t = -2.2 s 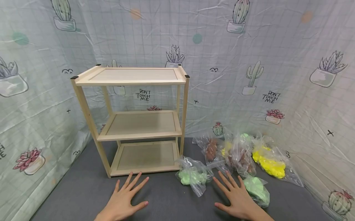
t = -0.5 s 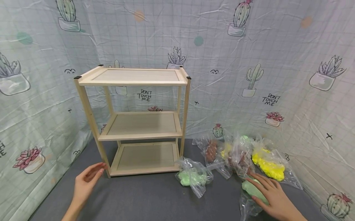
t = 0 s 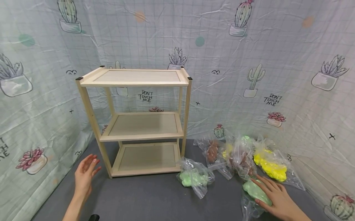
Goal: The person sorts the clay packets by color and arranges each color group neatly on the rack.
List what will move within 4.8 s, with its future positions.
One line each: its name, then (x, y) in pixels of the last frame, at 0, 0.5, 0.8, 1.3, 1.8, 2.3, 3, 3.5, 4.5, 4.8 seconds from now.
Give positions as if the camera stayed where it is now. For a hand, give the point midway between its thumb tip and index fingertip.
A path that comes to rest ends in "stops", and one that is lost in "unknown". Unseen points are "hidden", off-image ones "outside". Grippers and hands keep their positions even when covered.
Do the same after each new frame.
green clay packet in clear bag: (256, 192) (254, 195) (253, 195) (253, 196) (253, 195) (253, 194) (257, 192) (261, 183) (245, 136) (234, 116)
left hand: (92, 159) (99, 155) (103, 157) (105, 157) stops
right hand: (251, 190) (249, 195) (248, 197) (246, 198) (245, 200) (248, 199) (254, 196) (257, 187) (246, 141) (235, 120)

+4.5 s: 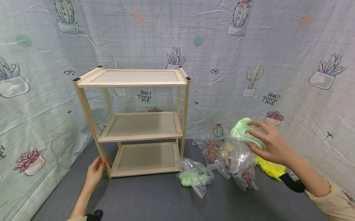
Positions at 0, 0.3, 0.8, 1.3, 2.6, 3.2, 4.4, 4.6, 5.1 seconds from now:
green clay packet in clear bag: (244, 134) (232, 114) (211, 82) (186, 67) (156, 68) (155, 71) (114, 71) (107, 70) (103, 71)
right hand: (245, 140) (234, 119) (213, 86) (189, 66) (159, 72) (154, 87) (110, 86) (101, 87) (97, 84)

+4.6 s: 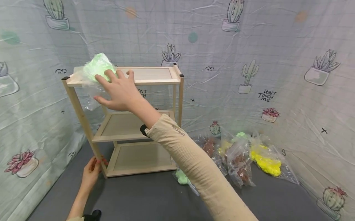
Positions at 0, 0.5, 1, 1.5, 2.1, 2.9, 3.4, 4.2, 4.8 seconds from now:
green clay packet in clear bag: (182, 177) (182, 177) (182, 177) (182, 177) (182, 177) (182, 177) (182, 177) (189, 181) (189, 181)
right hand: (93, 86) (89, 83) (99, 84) (130, 108) (165, 131) (191, 161) (194, 165) (193, 175) (191, 178)

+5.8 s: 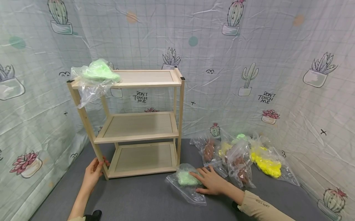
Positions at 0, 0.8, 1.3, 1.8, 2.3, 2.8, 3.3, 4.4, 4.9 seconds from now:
green clay packet in clear bag: (187, 179) (187, 179) (188, 179) (191, 175) (197, 166) (204, 151) (212, 126) (208, 72) (187, 62)
right hand: (191, 182) (190, 183) (193, 182) (196, 178) (201, 169) (209, 155) (219, 130) (216, 74) (192, 62)

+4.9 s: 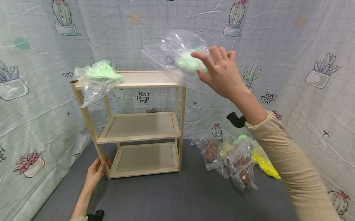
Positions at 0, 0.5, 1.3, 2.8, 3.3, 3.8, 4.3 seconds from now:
green clay packet in clear bag: (189, 62) (167, 65) (160, 76) (157, 76) (140, 76) (127, 75) (126, 75)
right hand: (194, 62) (163, 62) (160, 77) (166, 80) (150, 84) (135, 85) (130, 87)

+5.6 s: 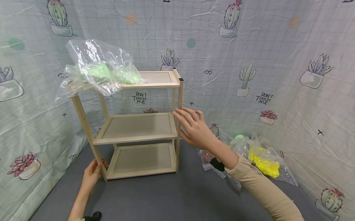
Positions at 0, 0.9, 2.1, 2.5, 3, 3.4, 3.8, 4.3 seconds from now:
green clay packet in clear bag: (239, 138) (239, 138) (239, 138) (239, 138) (241, 140) (244, 141) (246, 138) (249, 133)
right hand: (175, 122) (217, 141) (245, 136) (244, 141) (244, 146) (247, 146) (247, 143) (251, 136)

